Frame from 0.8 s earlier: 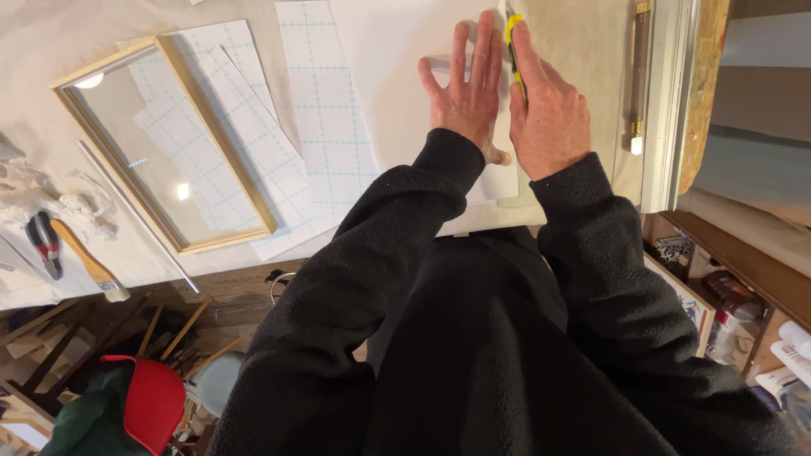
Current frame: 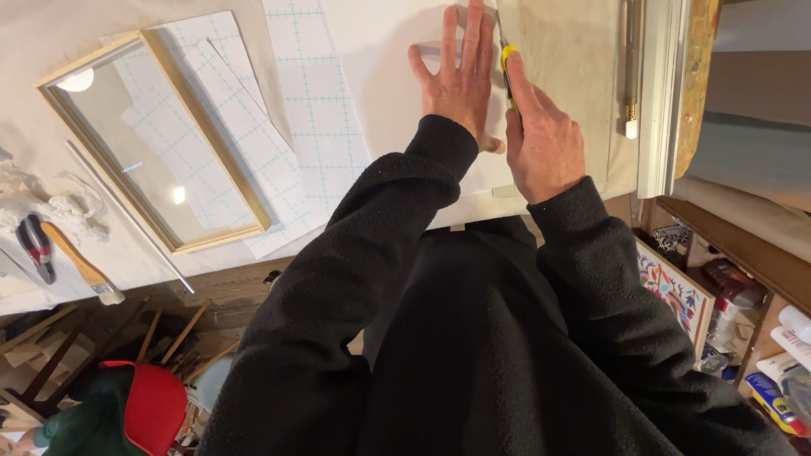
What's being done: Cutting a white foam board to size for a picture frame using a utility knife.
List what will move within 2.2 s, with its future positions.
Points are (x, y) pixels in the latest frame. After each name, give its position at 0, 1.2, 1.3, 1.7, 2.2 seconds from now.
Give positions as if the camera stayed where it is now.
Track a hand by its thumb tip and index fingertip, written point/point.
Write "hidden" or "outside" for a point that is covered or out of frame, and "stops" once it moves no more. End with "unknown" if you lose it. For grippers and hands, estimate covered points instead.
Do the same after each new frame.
yellow and black utility knife: (509, 63) (520, 151) (520, 157) (532, 182) (543, 206)
right hand: (514, 115)/(519, 49) (521, 194)/(526, 144) (523, 201)/(528, 152) (535, 224)/(538, 175) (545, 248)/(549, 203)

